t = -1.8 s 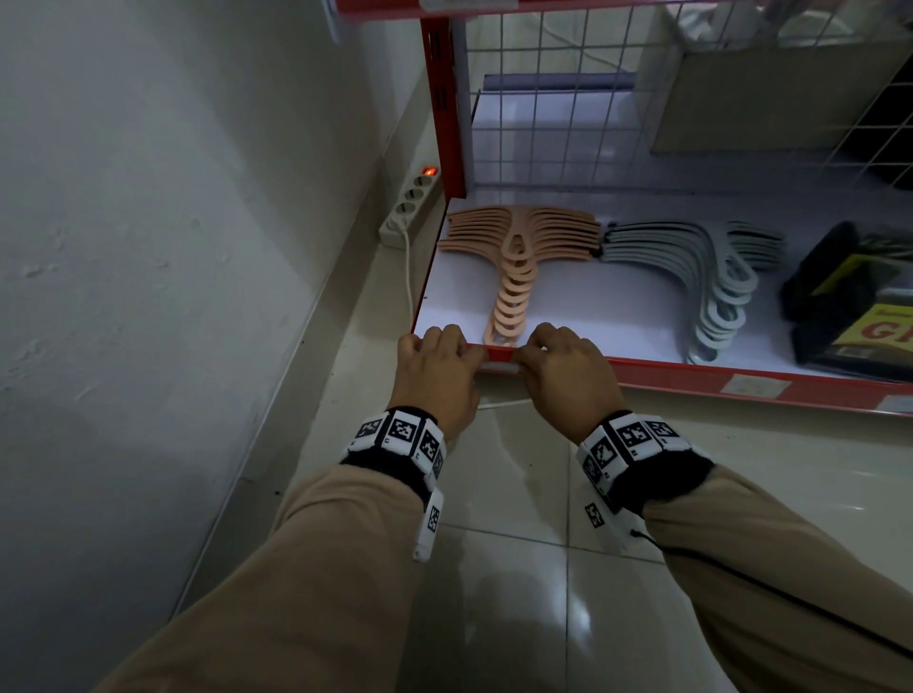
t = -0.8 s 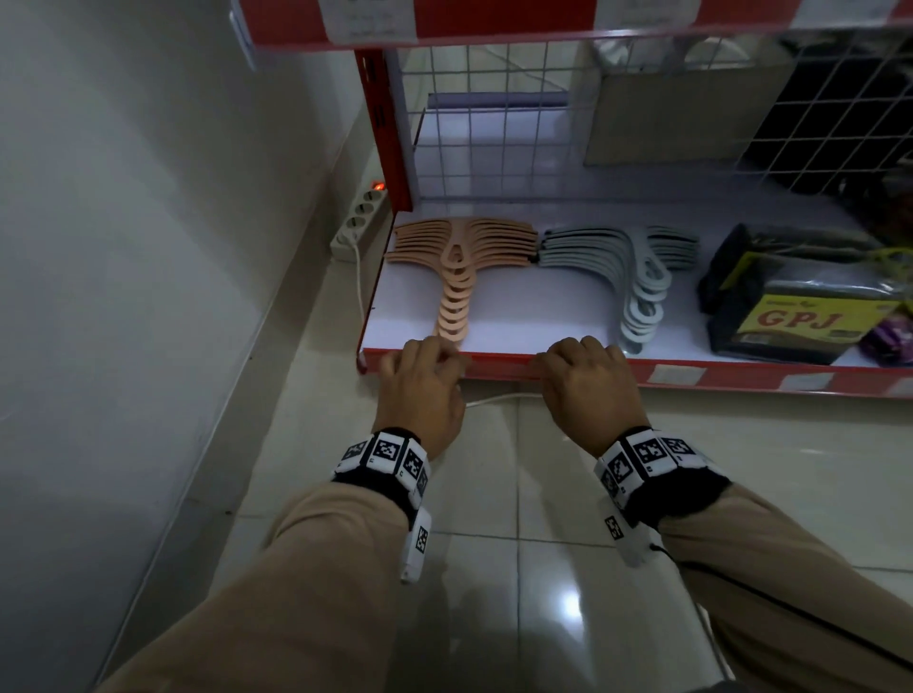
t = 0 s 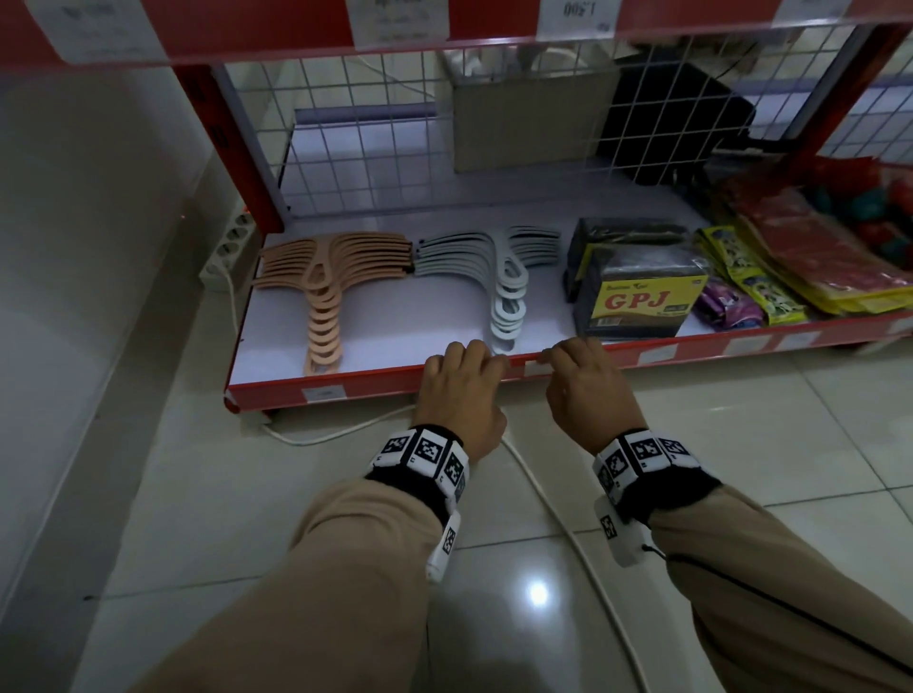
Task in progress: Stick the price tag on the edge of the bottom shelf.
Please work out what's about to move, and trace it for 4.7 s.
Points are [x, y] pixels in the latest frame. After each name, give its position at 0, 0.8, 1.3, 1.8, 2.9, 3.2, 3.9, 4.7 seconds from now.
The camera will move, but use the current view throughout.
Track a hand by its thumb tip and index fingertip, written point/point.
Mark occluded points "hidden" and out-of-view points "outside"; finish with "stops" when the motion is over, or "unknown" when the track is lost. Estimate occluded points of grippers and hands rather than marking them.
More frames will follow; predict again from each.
cream paper price tag: [538, 367] [538, 367] [531, 358] [523, 349] [525, 366] [525, 367] [513, 364] hidden
left hand: [492, 409]/[498, 365] [508, 428]/[520, 367] [510, 429]/[518, 370] [513, 361]/[502, 348] [497, 365]/[494, 362] [499, 368]/[497, 364] [492, 383]/[496, 360] [488, 386]/[492, 368]
right hand: [568, 388]/[551, 366] [562, 387]/[550, 367] [554, 378]/[545, 367] [535, 359]/[539, 336] [550, 380]/[547, 364] [542, 365]/[535, 338] [536, 360]/[529, 357] [544, 371]/[542, 369]

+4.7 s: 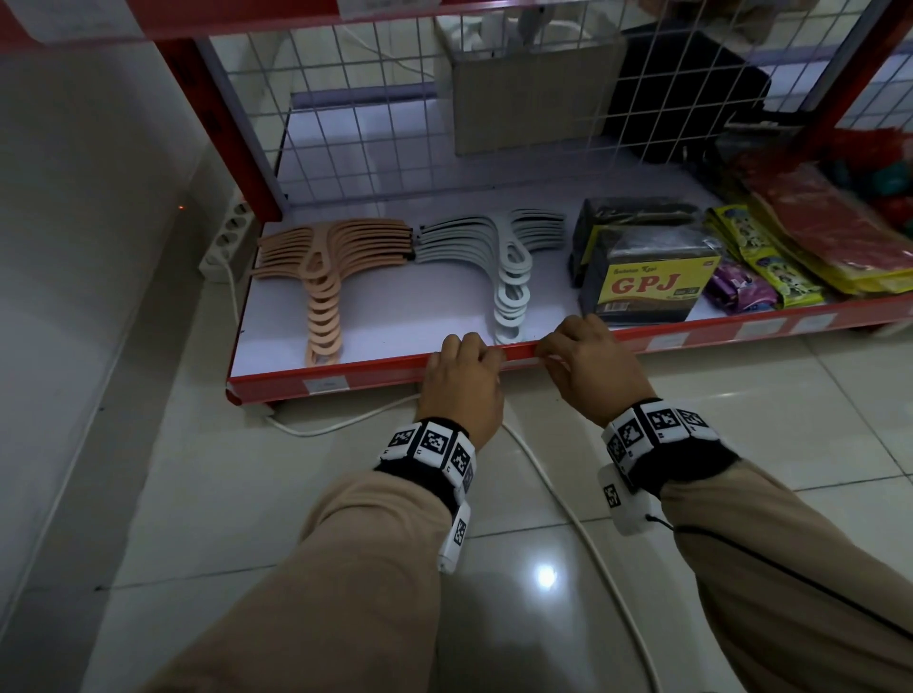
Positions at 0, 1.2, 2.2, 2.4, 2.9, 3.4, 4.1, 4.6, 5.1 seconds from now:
left hand: [492, 375]/[496, 357] [482, 392]/[497, 351] [509, 30]/outside [508, 26]/outside [521, 53]/outside outside outside outside outside
right hand: [549, 359]/[547, 357] [549, 375]/[550, 351] outside outside [572, 0]/outside outside outside outside outside

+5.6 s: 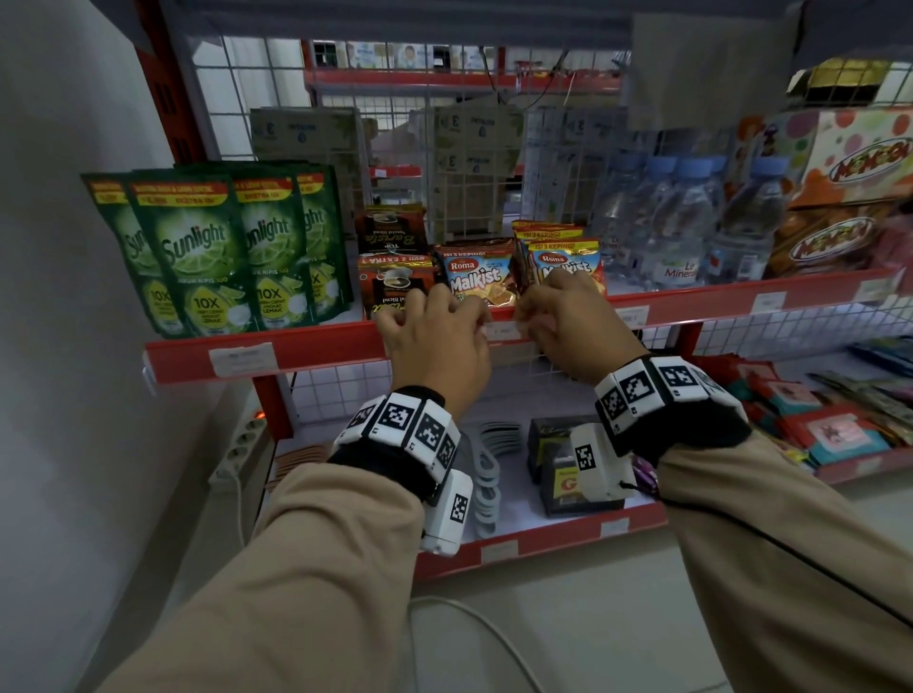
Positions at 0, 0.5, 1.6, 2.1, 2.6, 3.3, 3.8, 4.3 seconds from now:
left hand: [479, 326]/[480, 315] [481, 317]/[478, 322] [478, 302]/[470, 303] [501, 287]/[496, 291] [569, 313]/[562, 290] [609, 325]/[598, 297] [594, 338]/[602, 300] [610, 338]/[611, 304]
right hand: [527, 325]/[518, 316] [524, 324]/[516, 318] [525, 315]/[526, 306] [563, 286]/[571, 273] [629, 319]/[645, 300] [665, 317]/[664, 299] [641, 323]/[662, 297] [651, 312]/[645, 301]

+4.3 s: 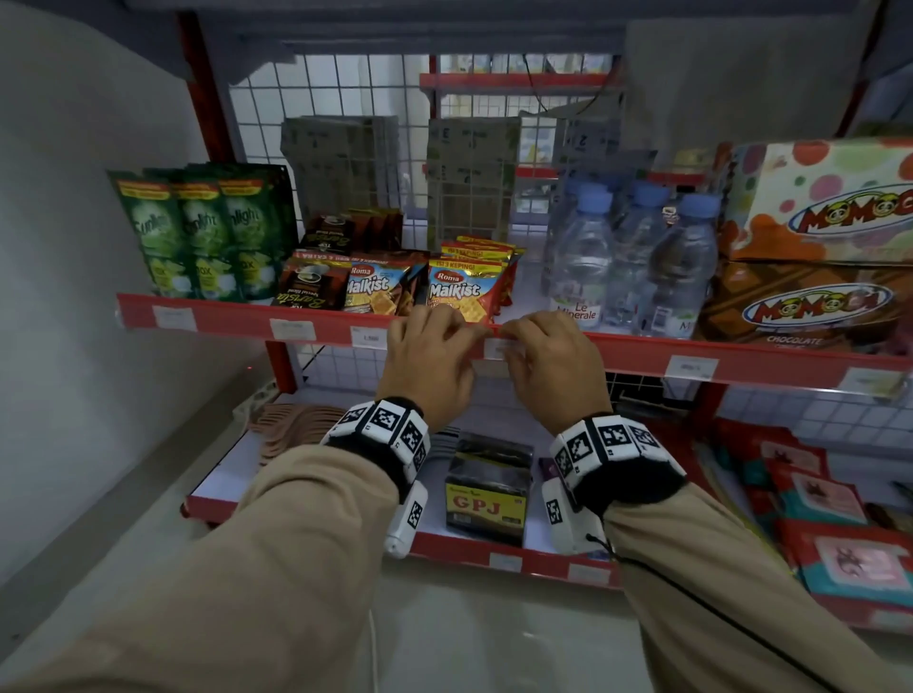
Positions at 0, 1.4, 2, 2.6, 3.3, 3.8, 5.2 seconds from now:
white 1.500 price tag: [495, 349] [475, 302] [463, 322] [461, 345] stops
left hand: [463, 364]/[477, 331] [457, 303]/[454, 315] [434, 328]/[436, 311] [443, 337]/[440, 334] [443, 334]/[438, 334] [439, 336]/[436, 333] [625, 394]/[619, 343]
right hand: [515, 348]/[512, 335] [473, 309]/[478, 301] [479, 312]/[477, 310] [473, 337]/[473, 329] [473, 338]/[479, 333] [485, 349]/[486, 332] [677, 372]/[675, 358]

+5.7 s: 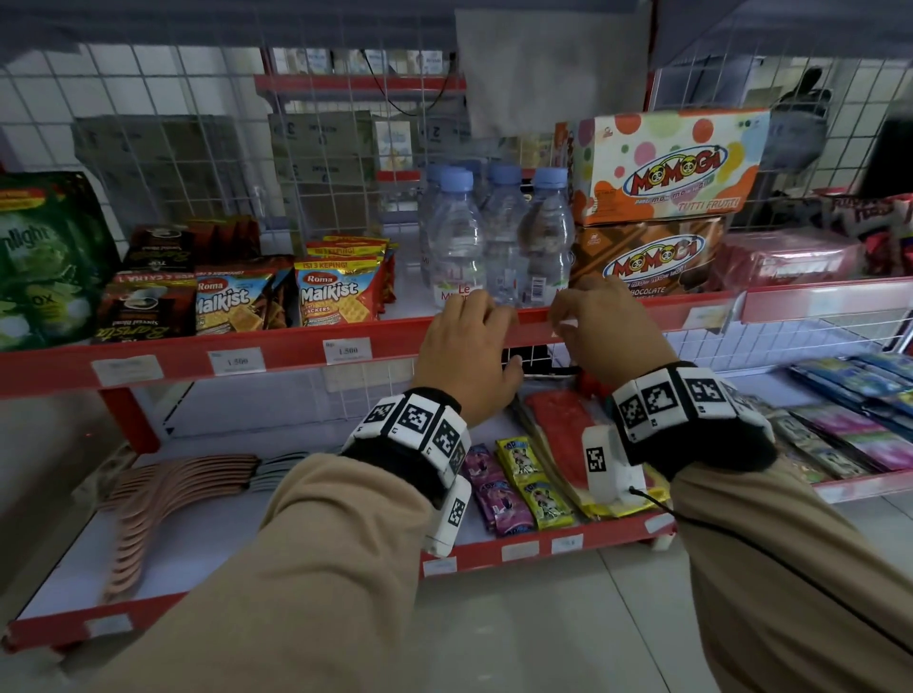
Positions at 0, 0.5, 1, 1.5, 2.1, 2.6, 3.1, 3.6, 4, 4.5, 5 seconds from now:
white printed price tag: [566, 327] [532, 292] [534, 296] [525, 314] [520, 332] stops
left hand: [519, 353]/[506, 322] [519, 311]/[503, 306] [507, 326]/[499, 318] [506, 328]/[501, 313] [501, 327]/[497, 323] [496, 328]/[494, 324] [484, 330]/[495, 321] [481, 359]/[492, 313] [447, 493]/[453, 443] [410, 623]/[416, 558] [412, 623]/[415, 558]
right hand: [563, 323]/[554, 323] [546, 294]/[550, 277] [560, 293]/[551, 289] [549, 304]/[541, 303] [538, 326]/[534, 320] [539, 327]/[534, 322] [540, 326]/[539, 322] [552, 331]/[546, 311] [500, 493]/[493, 474] [475, 617]/[463, 566] [468, 596]/[464, 557]

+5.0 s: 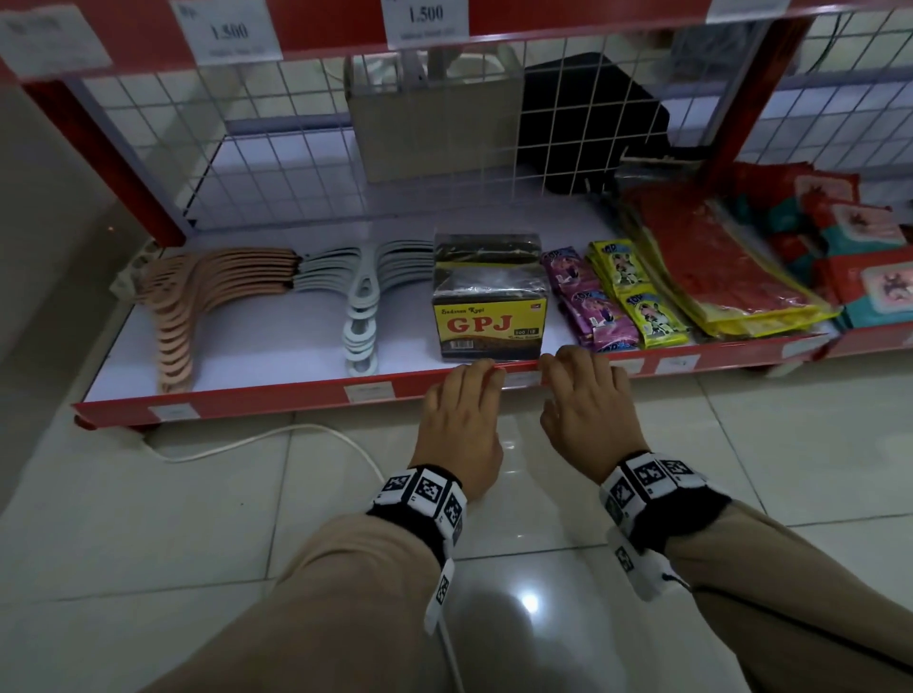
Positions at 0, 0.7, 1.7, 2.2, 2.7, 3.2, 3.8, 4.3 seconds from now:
small white price tag: [521, 379] [521, 379] [531, 367] [517, 385] [502, 366] [507, 380] stops
left hand: [493, 433]/[496, 370] [498, 420]/[501, 371] [506, 389]/[495, 367] [496, 390]/[489, 382] [467, 394]/[480, 363] [480, 391]/[481, 373] [475, 397]/[478, 376] [471, 401]/[479, 375]
right hand: [556, 412]/[553, 371] [550, 395]/[539, 371] [531, 374]/[535, 351] [530, 379]/[529, 374] [534, 366]/[528, 361] [532, 382]/[527, 372] stops

